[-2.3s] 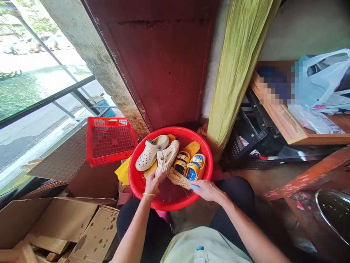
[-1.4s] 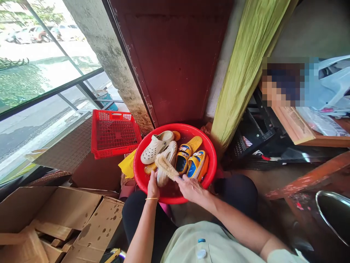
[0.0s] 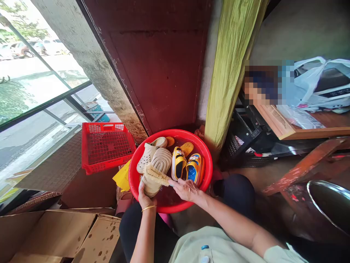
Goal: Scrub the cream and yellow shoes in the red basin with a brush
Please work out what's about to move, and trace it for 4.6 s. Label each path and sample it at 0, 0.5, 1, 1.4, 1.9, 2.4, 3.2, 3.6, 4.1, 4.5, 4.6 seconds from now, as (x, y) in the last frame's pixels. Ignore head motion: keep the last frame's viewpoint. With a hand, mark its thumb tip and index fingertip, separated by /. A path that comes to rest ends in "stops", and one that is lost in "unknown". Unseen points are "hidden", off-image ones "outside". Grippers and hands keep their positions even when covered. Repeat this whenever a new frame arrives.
scrub brush with blue handle: (160, 177) (153, 182) (176, 147) (185, 154) (191, 157) (190, 156) (175, 164) (177, 169) (175, 163) (173, 155) (188, 158)
cream clog: (157, 169) (158, 170) (161, 165) (170, 170) (168, 166) (171, 172) (168, 175) (167, 172) (168, 174) (168, 176) (165, 174)
left hand: (142, 184)/(143, 178) (142, 182)/(146, 176) (153, 185)/(153, 176) (167, 194)/(166, 185) (168, 189)/(162, 178) (171, 181)/(168, 177) (178, 176)/(176, 175) (164, 171)/(164, 171) (172, 174)/(171, 175) (178, 178)/(177, 175) (173, 176)/(171, 174)
right hand: (175, 190)/(168, 181) (171, 192)/(163, 184) (182, 163)/(179, 155) (190, 168)/(187, 161) (198, 174)/(194, 167) (198, 171)/(195, 162) (189, 177)/(183, 169) (189, 184)/(184, 175) (188, 176)/(182, 168) (188, 170)/(183, 163) (195, 172)/(191, 164)

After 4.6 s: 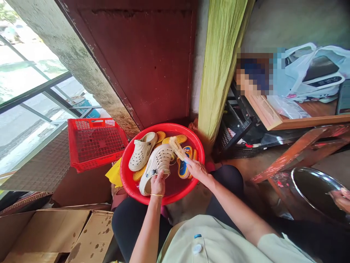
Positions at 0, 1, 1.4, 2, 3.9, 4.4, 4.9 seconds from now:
scrub brush with blue handle: (179, 151) (179, 163) (185, 152) (180, 150) (169, 172) (156, 169) (159, 163)
cream clog: (156, 168) (161, 169) (163, 161) (174, 146) (169, 148) stops
cream clog: (142, 152) (142, 152) (142, 152) (142, 152) (155, 173) stops
left hand: (163, 170)/(163, 167) (174, 173)/(171, 174) (168, 156)/(167, 159) (168, 139)/(169, 139) (148, 167)/(150, 168) (140, 165)/(149, 167) (135, 166)/(150, 171)
right hand: (187, 165)/(183, 158) (189, 175)/(185, 171) (193, 167)/(189, 160) (191, 167)/(186, 158) (188, 181)/(182, 178) (171, 177)/(167, 174) (174, 175)/(168, 169)

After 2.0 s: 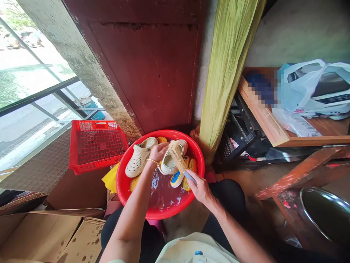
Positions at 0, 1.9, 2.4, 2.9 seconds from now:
scrub brush with blue handle: (179, 161) (166, 184) (153, 179) (157, 172)
cream clog: (139, 158) (153, 183) stops
left hand: (168, 148)/(169, 147) (145, 176)/(147, 177) (137, 174)/(146, 176) (132, 174)/(147, 181)
right hand: (190, 180)/(185, 170) (186, 196)/(179, 191) (168, 190)/(164, 185) (171, 187)/(166, 179)

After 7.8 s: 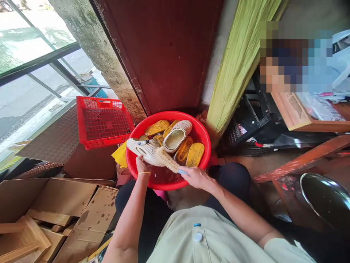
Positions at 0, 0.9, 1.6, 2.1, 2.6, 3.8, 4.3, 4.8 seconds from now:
scrub brush with blue handle: (170, 162) (175, 163) (154, 159) (160, 150) (181, 145) (166, 157) (163, 160) (169, 151)
cream clog: (147, 152) (142, 152) (138, 148) (135, 151) hidden (185, 144) stops
yellow slipper with green cartoon: hidden hidden hidden hidden hidden (149, 157) (150, 159) (160, 157)
left hand: (142, 155)/(146, 152) (131, 153)/(138, 148) (135, 151)/(142, 147) (134, 154)/(138, 149) unknown
right hand: (184, 174)/(177, 166) (191, 173)/(187, 169) (174, 172)/(169, 162) (177, 165)/(173, 157) (190, 161)/(187, 153) (178, 166)/(175, 163) (177, 172)/(171, 168) (181, 170)/(176, 162)

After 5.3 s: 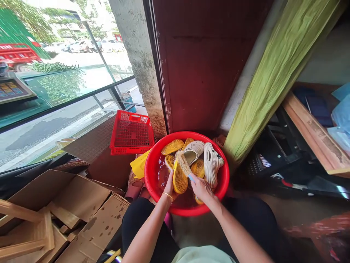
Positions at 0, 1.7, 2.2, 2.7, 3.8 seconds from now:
scrub brush with blue handle: (185, 166) (191, 179) (183, 170) (188, 166) (177, 181)
yellow slipper with green cartoon: (180, 175) (172, 179) (179, 185) hidden (170, 181)
left hand: (174, 171)/(183, 174) (169, 175)/(171, 174) (171, 176)/(173, 177) unknown
right hand: (193, 182)/(188, 176) (204, 194)/(197, 188) (194, 184)/(190, 177) (197, 182)/(193, 173) (191, 198)/(186, 187)

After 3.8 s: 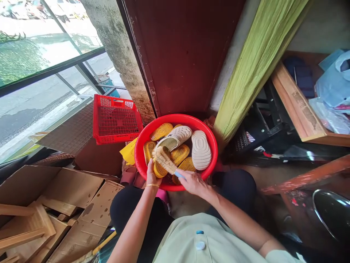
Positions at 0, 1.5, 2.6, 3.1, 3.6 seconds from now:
scrub brush with blue handle: (167, 163) (185, 156) (171, 152) (175, 151) (187, 149)
yellow slipper with green cartoon: (161, 163) (168, 161) hidden (168, 162) hidden
left hand: (152, 160)/(157, 156) (165, 162)/(160, 158) unknown
right hand: (182, 176)/(177, 167) (192, 167)/(188, 163) (182, 166)/(177, 159) (185, 164)/(183, 156) (192, 161)/(188, 156)

